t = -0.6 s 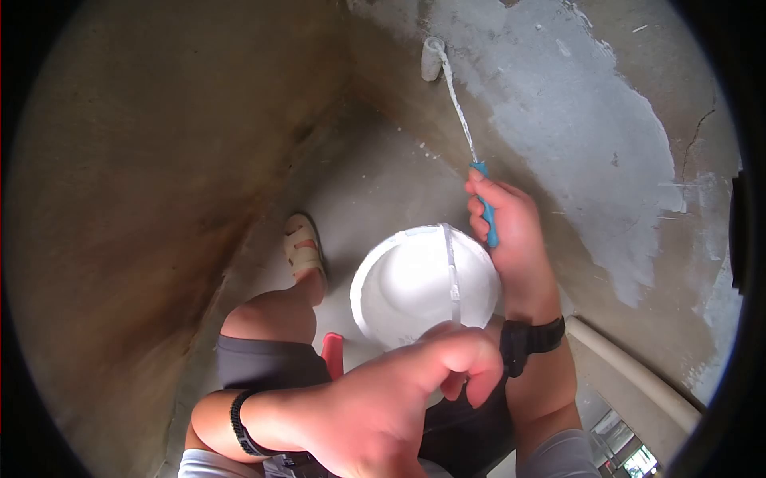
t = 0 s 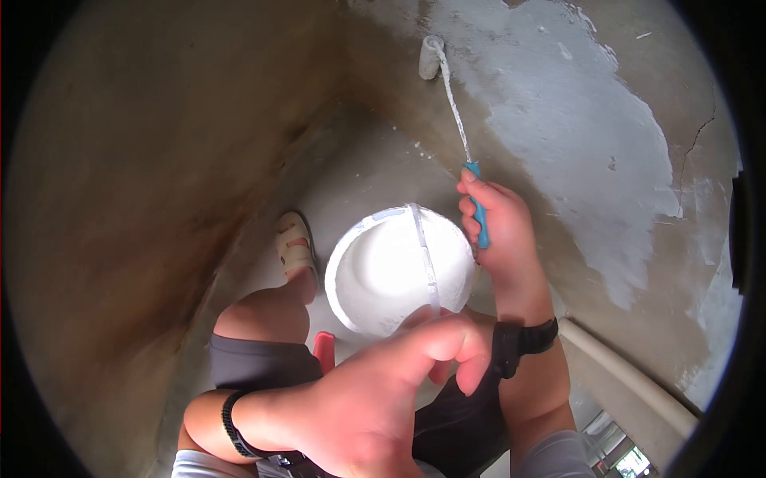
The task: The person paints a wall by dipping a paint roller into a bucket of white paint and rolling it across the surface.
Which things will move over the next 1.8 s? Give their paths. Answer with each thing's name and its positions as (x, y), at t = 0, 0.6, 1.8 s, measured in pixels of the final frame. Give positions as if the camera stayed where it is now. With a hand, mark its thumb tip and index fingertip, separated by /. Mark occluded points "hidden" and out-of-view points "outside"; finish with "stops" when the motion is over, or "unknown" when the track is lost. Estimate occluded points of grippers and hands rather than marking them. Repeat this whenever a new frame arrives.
small paint roller with blue handle: (461, 128) (470, 130) (488, 188)
white paint bucket: (401, 271) (399, 274) (384, 282)
left hand: outside/(479, 389) (458, 333)/(456, 344) (427, 280)/(433, 289)
right hand: (470, 174)/(462, 187) (487, 176)/(477, 191) (474, 230)/(473, 243)

